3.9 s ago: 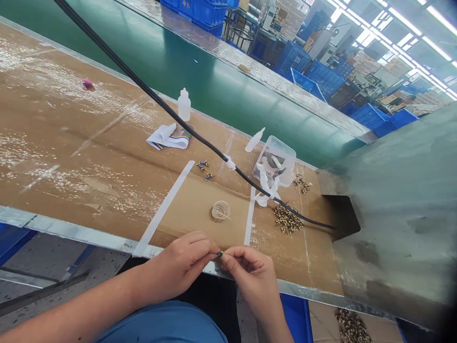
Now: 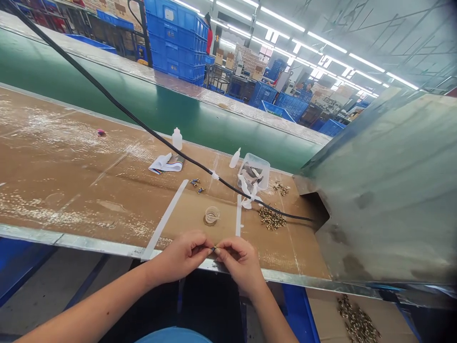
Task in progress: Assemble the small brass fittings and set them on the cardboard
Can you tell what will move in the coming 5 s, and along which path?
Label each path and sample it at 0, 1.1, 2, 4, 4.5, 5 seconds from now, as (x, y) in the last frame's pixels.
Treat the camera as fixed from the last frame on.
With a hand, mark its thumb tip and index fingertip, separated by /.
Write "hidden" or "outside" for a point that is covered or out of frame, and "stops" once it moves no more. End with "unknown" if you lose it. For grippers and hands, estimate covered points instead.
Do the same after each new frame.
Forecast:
left hand: (209, 250)/(211, 257) (208, 246)/(212, 253) (208, 247)/(212, 254) (207, 250)/(211, 255) (209, 246)/(212, 256) (212, 244)/(220, 246)

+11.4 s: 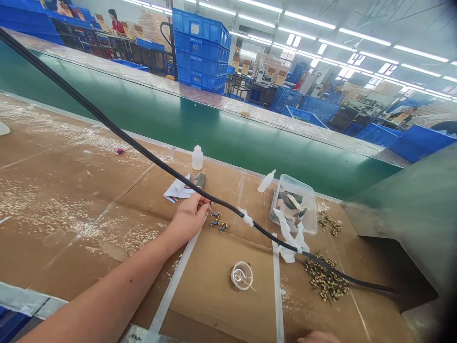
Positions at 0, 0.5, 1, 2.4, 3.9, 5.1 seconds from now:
blue and brass assembled fitting: (211, 203) (213, 283) (231, 325) (236, 336) stops
left hand: (211, 207)/(209, 206) (209, 287)/(206, 280) (226, 331)/(226, 328) outside outside (228, 340)/(237, 342)

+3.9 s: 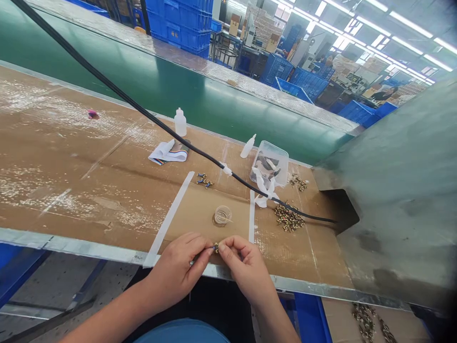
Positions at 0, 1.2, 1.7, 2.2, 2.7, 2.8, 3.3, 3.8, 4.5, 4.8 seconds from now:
blue and brass assembled fitting: (216, 248) (214, 247) (213, 248) (215, 248) (215, 248) (215, 249) (215, 251) (215, 251) (209, 232) (208, 186)
left hand: (209, 251)/(211, 259) (209, 248)/(216, 250) (208, 250)/(214, 247) (208, 249)/(214, 248) (208, 251)/(215, 250) (208, 251)/(215, 251) (209, 253)/(211, 259) (209, 253)/(210, 260) (205, 233)/(206, 238) (204, 189)/(206, 192)
right hand: (220, 244)/(218, 255) (220, 249)/(216, 251) (220, 250)/(216, 249) (221, 249)/(216, 250) (222, 249)/(218, 255) (222, 249)/(218, 256) (220, 248)/(218, 255) (220, 248)/(217, 255) (231, 247)/(225, 245) (243, 261)/(240, 251)

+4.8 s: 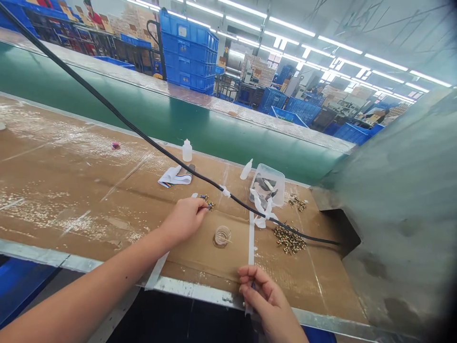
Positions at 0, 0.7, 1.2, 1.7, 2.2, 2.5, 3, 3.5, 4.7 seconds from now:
small blue sleeve fitting: hidden hidden hidden hidden (218, 264) (217, 264) (217, 264) (216, 270) (209, 245)
left hand: (206, 210)/(208, 212) (219, 271)/(219, 270) (226, 277)/(224, 272) (221, 268)/(221, 270) (215, 265)/(217, 260) (218, 271)/(218, 263) (218, 268)/(220, 265) (216, 273)/(217, 268) (208, 251)/(210, 246)
right hand: (242, 281)/(239, 272) (237, 278)/(228, 268) (223, 284)/(212, 256) (222, 279)/(213, 260) (222, 271)/(219, 271) (223, 271)/(218, 268) (224, 274)/(218, 265) (223, 271)/(217, 273) (236, 242)/(233, 245)

